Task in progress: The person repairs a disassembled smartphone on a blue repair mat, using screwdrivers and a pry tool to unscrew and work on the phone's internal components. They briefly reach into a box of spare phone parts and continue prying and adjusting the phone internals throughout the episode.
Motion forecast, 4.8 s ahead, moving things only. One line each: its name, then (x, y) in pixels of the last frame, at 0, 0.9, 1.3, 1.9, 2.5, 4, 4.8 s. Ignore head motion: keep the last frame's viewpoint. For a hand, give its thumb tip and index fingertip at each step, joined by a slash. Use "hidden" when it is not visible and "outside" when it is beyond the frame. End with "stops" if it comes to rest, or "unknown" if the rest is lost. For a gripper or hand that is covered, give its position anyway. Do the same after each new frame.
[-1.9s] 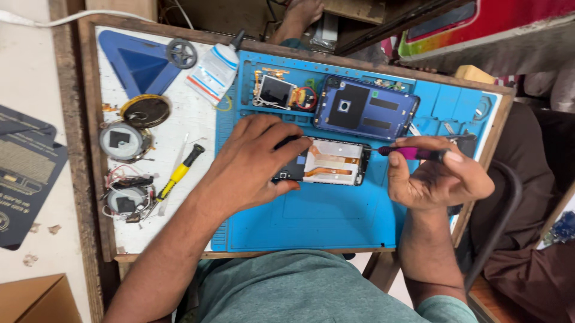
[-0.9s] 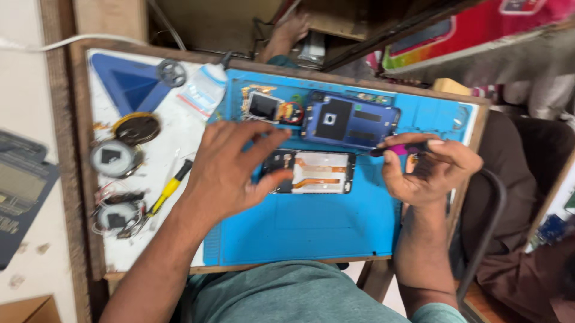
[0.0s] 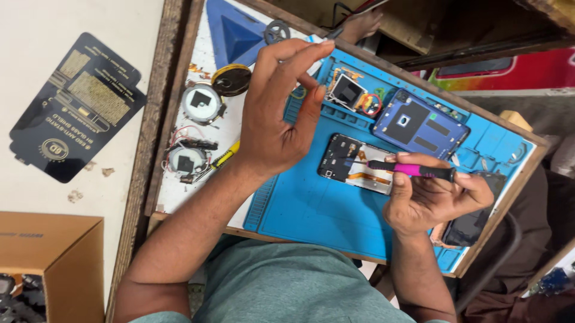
pink and black screwdriver: (406, 169) (418, 172) (408, 169) (399, 175) (389, 166) (390, 162) (331, 137)
left hand: (326, 88)/(323, 53) (344, 118)/(345, 110) (350, 138)/(350, 125) (345, 143)/(348, 130) (339, 174)/(362, 151) (350, 174)/(362, 155) (388, 236)/(404, 228)
right hand: (394, 168)/(448, 174) (409, 171)/(467, 182) (398, 173)/(452, 182) (388, 177)/(437, 185) (358, 179)/(410, 176) (368, 164)/(419, 167) (334, 168)/(326, 139)

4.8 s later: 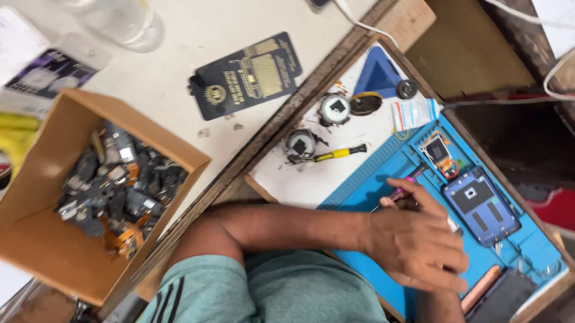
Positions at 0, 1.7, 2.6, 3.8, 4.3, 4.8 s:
pink and black screwdriver: (406, 183) (355, 165) stops
white and black screwdriver: hidden hidden (493, 249) (462, 233) stops
left hand: (436, 286)/(458, 283) (30, 222)/(6, 213) (387, 229)/(424, 196) (389, 229)/(427, 194) (389, 229)/(428, 194) (411, 229)/(434, 169)
right hand: (395, 211)/(396, 185) (360, 214)/(363, 181) (472, 239)/(544, 272) (440, 234)/(494, 251) (451, 234)/(494, 253) (442, 234)/(484, 253)

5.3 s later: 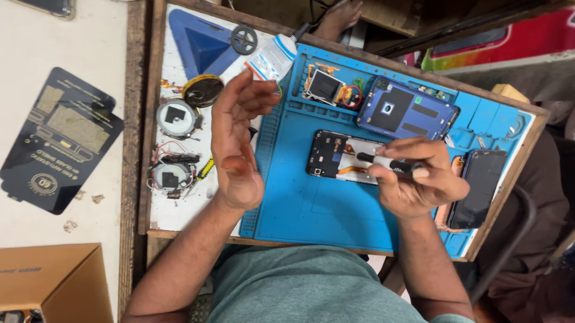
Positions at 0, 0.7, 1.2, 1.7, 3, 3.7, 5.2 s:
white and black screwdriver: (385, 161) (370, 152) (362, 165) (361, 169) (350, 173) (362, 173) (406, 178)
opened smartphone with orange flex cables: (349, 158) (348, 157) (345, 168) (341, 171) (353, 165) (351, 167) (358, 173)
left hand: (240, 167)/(250, 79) (329, 182)/(342, 130) (328, 195)/(338, 148) (326, 192)/(334, 149) (330, 177)/(333, 154) (329, 177)/(334, 155) (324, 168)/(331, 154)
right hand: (371, 171)/(419, 170) (349, 162)/(389, 155) (340, 172)/(373, 169) (336, 177)/(370, 174) (338, 185)/(368, 180) (341, 184)/(380, 176) (387, 181)/(443, 184)

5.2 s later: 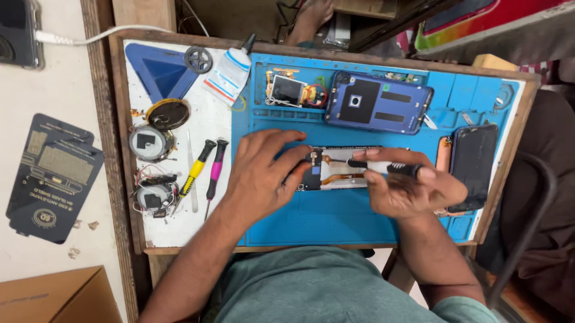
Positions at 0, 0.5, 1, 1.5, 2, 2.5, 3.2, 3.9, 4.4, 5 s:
white and black screwdriver: (381, 167) (364, 165) (360, 165) (375, 167) (393, 143) (382, 145) (378, 149) (372, 156) (380, 159) (379, 157)
left hand: (303, 168)/(307, 153) (297, 165)/(305, 152) (302, 165)/(306, 149) (306, 169)/(309, 152) (308, 170)/(312, 146) (308, 171)/(309, 151) (309, 170)/(308, 151) (309, 170)/(310, 150) (310, 169)/(311, 147) (313, 179)/(313, 153)
right hand: (365, 172)/(415, 168) (349, 170)/(393, 164) (348, 171)/(390, 165) (362, 170)/(411, 166) (380, 148)/(436, 137) (368, 150)/(420, 142) (364, 155)/(414, 151) (357, 162)/(406, 161) (364, 165)/(416, 166) (363, 165)/(417, 161)

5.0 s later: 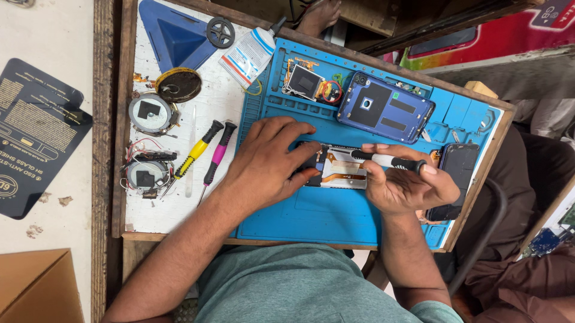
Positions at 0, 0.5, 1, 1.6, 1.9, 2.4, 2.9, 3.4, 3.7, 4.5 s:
white and black screwdriver: (384, 160) (377, 159) (374, 162) (377, 162) (376, 162) (360, 162) (355, 152) (357, 152) (358, 149) (354, 146)
opened smartphone with orange flex cables: (336, 166) (336, 166) (336, 166) (336, 166) (336, 166) (336, 166) (330, 163) (326, 162) (326, 161) (320, 161)
left hand: (312, 176)/(316, 150) (312, 176)/(316, 152) (312, 176)/(316, 152) (312, 176)/(316, 152) (312, 177)/(315, 152) (310, 176)/(317, 149) (310, 171)/(319, 140) stops
right hand: (366, 166)/(421, 167) (361, 165)/(413, 168) (358, 167)/(407, 172) (359, 166)/(410, 171) (359, 166)/(409, 171) (347, 172)/(390, 175) (335, 165)/(381, 155) (337, 160)/(378, 151) (334, 163)/(377, 147) (330, 158)/(369, 143)

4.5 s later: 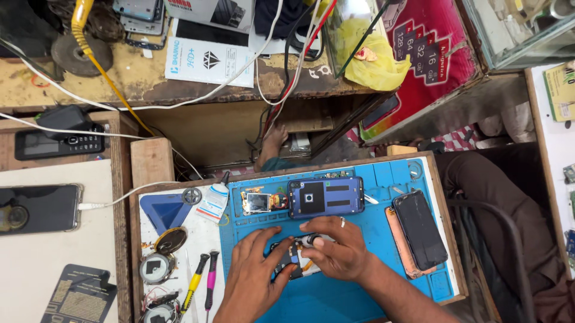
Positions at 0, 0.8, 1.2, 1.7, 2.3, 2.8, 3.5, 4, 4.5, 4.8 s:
white and black screwdriver: (310, 240) (302, 247) (298, 245) (290, 246) hidden hidden (342, 230) (348, 236) stops
opened smartphone with orange flex cables: (305, 256) (299, 263) (286, 265) (293, 251) (288, 248) (288, 248) (324, 259) stops
left hand: (292, 269)/(290, 241) (287, 270)/(285, 241) (279, 264)/(273, 240) (281, 259)/(271, 231) (276, 253)/(279, 223) (265, 258)/(270, 229) (306, 274)/(299, 243) (308, 273)/(298, 242) stops
right hand: (301, 254)/(314, 236) (300, 248)/(307, 243) (298, 251)/(302, 247) (284, 257)/(287, 250) (450, 258)/(461, 258) outside (335, 233)/(362, 224) (343, 235)/(376, 229) stops

